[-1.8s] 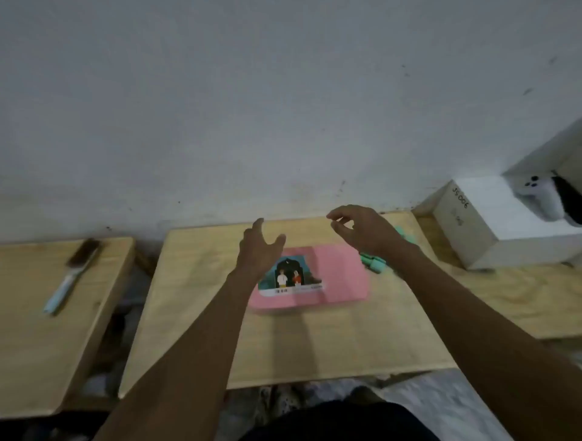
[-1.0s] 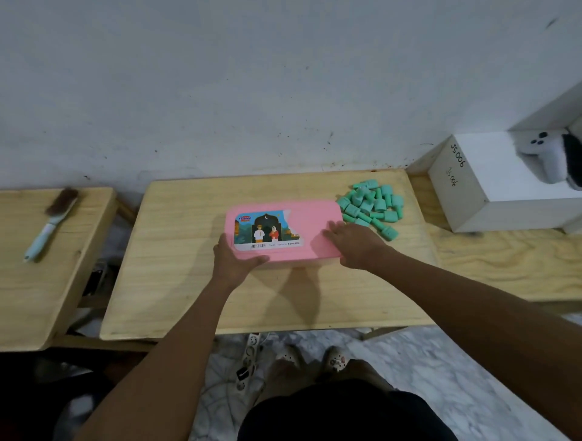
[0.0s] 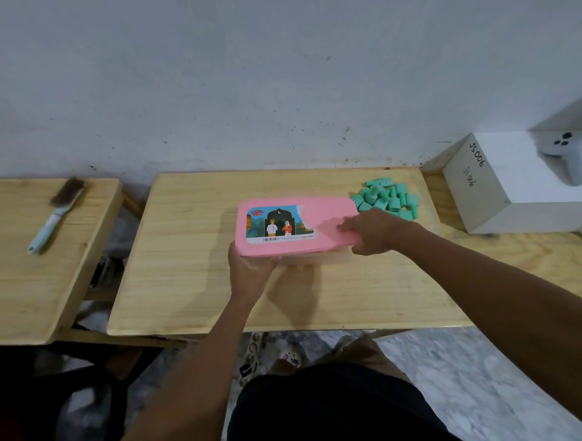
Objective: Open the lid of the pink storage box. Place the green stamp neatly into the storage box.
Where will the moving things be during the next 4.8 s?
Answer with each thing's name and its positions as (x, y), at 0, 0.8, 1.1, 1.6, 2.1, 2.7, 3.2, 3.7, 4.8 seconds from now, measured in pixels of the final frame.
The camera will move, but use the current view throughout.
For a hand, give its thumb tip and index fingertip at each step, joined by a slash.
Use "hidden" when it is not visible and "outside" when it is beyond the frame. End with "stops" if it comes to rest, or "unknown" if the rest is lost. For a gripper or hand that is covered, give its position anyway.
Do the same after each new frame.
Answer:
pink lid with picture label: (298, 225) (294, 201) (304, 161) (238, 203) (195, 253) (210, 258) stops
translucent storage box: (298, 259) (295, 235) (295, 236) (295, 236) (288, 231) (294, 228) (292, 231) (298, 232) (292, 234)
left hand: (282, 257)/(249, 240) (278, 252)/(241, 246) (247, 239)/(232, 241) (227, 215)/(233, 204) (168, 247)/(175, 252) (246, 261)/(213, 240) (231, 229)/(222, 230) (240, 232)/(242, 231) (364, 216)/(365, 217)
right hand: (352, 246)/(337, 222) (350, 199)/(338, 192) (345, 171)/(339, 160) (253, 247)/(244, 214) (265, 260)/(262, 257) (272, 256)/(264, 255) (313, 224)/(315, 209) (355, 230)/(358, 213) (397, 228)/(400, 223)

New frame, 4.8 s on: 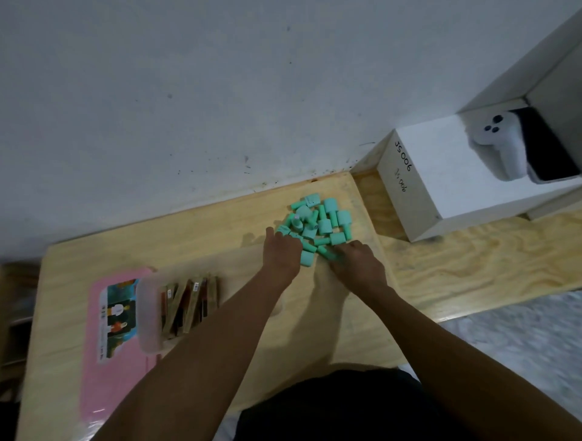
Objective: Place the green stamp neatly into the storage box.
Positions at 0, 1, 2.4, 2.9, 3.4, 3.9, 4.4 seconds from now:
green stamp: (305, 258) (246, 256) (239, 266) (242, 261) (244, 259) (244, 257) hidden
green stamp: (329, 255) (297, 256) (261, 260) (259, 258) (259, 260) (258, 261) hidden
left hand: (290, 254)/(292, 253) (243, 252)/(237, 253) (246, 263)/(244, 262) (249, 260)/(248, 257) (248, 259)/(247, 256) (248, 260)/(245, 255) (276, 233)/(273, 231)
right hand: (329, 259)/(333, 248) (296, 251)/(301, 239) (261, 259)/(263, 246) (262, 257)/(263, 247) (263, 254)/(264, 246) (260, 252)/(263, 248) (326, 244)/(329, 236)

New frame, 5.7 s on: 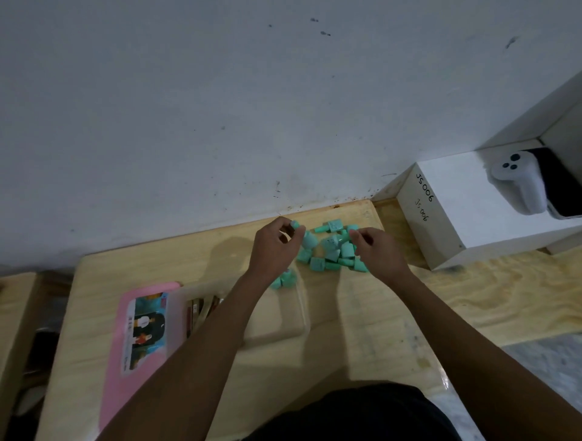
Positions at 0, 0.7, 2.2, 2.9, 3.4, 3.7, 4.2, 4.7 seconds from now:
green stamp: (306, 236) (265, 285) (274, 286) stops
green stamp: (349, 233) (286, 287) (287, 286) stops
green stamp: hidden (324, 264) (324, 264) (324, 264) (334, 269) (336, 266) (323, 259) (269, 285)
green stamp: hidden (357, 265) (357, 265) (357, 265) (353, 266) (359, 265) (350, 264) (308, 286)
left hand: (303, 227)/(298, 231) (264, 282)/(258, 285) (278, 287)/(272, 283) (325, 273)/(320, 265) (328, 266)/(327, 261) (333, 265)/(332, 261) (326, 246)/(322, 245) (268, 272)/(262, 274)
right hand: (353, 229)/(351, 238) (288, 284)/(293, 287) (289, 281)/(292, 273) (363, 276)/(371, 258) (355, 274)/(356, 260) (359, 270)/(358, 262) (351, 254)/(348, 255) (306, 283)/(309, 282)

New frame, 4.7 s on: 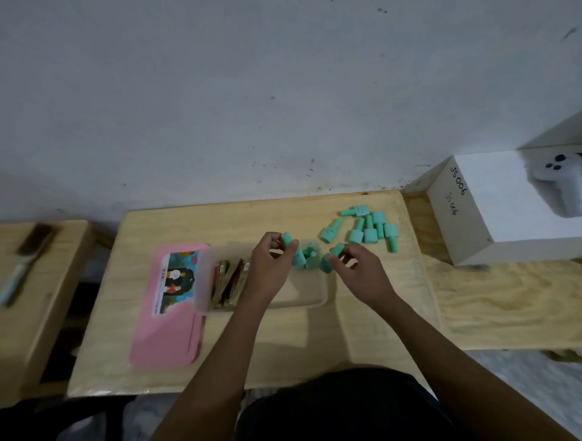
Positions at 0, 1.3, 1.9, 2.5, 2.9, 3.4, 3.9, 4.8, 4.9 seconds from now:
green stamp: (295, 252) (294, 265) (299, 264) stops
green stamp: (330, 259) (311, 263) stops
green stamp: (330, 232) (330, 232) (330, 232) (330, 232) (330, 232) (331, 234) (331, 230) (308, 225) (301, 231)
green stamp: (358, 211) (358, 211) (358, 211) (358, 211) (358, 211) (358, 211) (351, 213) (346, 225) (336, 239)
left hand: (296, 239)/(289, 240) (300, 270)/(295, 268) (301, 270)/(299, 265) (305, 267)/(299, 261) (316, 242)/(308, 241) (337, 222)/(326, 217) (339, 222)/(336, 225) (312, 210)/(309, 209) (303, 217)/(300, 216)
right hand: (330, 254)/(332, 255) (315, 263)/(317, 256) (313, 262)/(315, 254) (314, 264)/(319, 254) (374, 249)/(375, 247) (378, 222)/(379, 214) (356, 213)/(354, 206) (344, 220)/(348, 217) (334, 236)/(340, 229)

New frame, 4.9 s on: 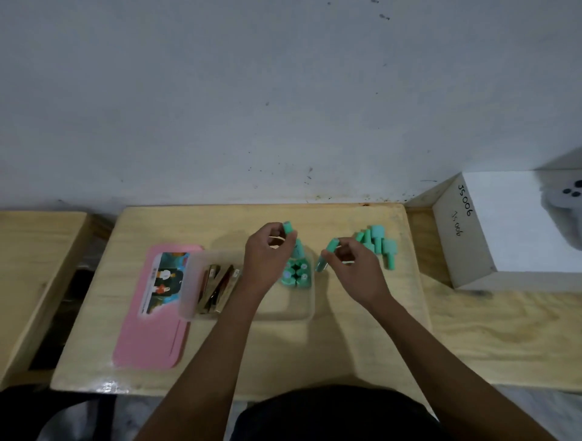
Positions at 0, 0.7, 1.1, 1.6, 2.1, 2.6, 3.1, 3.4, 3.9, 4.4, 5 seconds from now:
green stamp: (294, 241) (269, 289) (276, 291) (281, 286) (286, 286) (288, 286) (287, 287) (286, 287) hidden hidden hidden
green stamp: (326, 255) (304, 283) (302, 286) (299, 287) (301, 289) (301, 288) (300, 290) (300, 289) hidden hidden hidden
green stamp: (352, 248) (352, 248) (352, 248) (352, 248) (352, 248) (352, 248) (352, 248) (352, 248) (352, 248) (357, 241) (350, 225)
left hand: (293, 229)/(290, 228) (271, 281)/(267, 281) (281, 293)/(274, 293) (288, 290)/(284, 287) (291, 290)/(287, 286) (291, 292)/(288, 286) (293, 291)/(288, 286) (294, 291)/(286, 284) (335, 250)/(329, 252) (364, 249)/(354, 238) (354, 230)/(356, 234)
right hand: (324, 251)/(331, 244) (303, 288)/(313, 280) (302, 291)/(312, 285) (304, 288)/(310, 279) (304, 291)/(310, 285) (303, 287)/(311, 284) (302, 289)/(311, 282) (306, 287)/(316, 280) (387, 276)/(394, 273) (381, 260)/(397, 253) (409, 250)/(405, 251)

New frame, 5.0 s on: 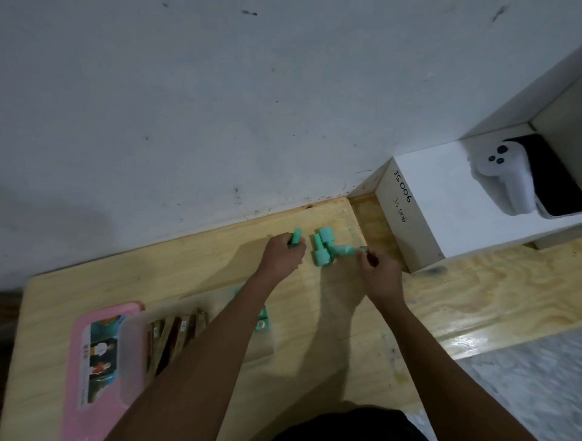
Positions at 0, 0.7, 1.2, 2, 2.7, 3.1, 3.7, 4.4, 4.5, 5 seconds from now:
green stamp: (296, 238) (227, 301) (207, 349) (227, 343) (243, 344) (239, 344) (242, 343) (244, 341) (243, 342) (246, 352)
green stamp: (344, 251) (284, 307) (252, 351) (255, 342) (257, 343) (256, 345) (257, 344) (256, 345) stops
left hand: (301, 243)/(304, 246) (232, 287)/(229, 289) (207, 326)/(194, 347) (239, 335)/(223, 352) (253, 343)/(245, 343) (250, 342)/(238, 355) (252, 342)/(242, 346) (248, 344)/(245, 335) (249, 345)/(246, 335) (248, 326)/(238, 325)
right hand: (359, 251)/(357, 251) (301, 292)/(300, 298) (256, 337)/(264, 336) (258, 335)/(261, 325) (257, 339)/(263, 326) (258, 340)/(265, 331) (257, 337)/(263, 324) (257, 336)/(263, 323) (256, 339)/(262, 323) (324, 310)/(327, 302)

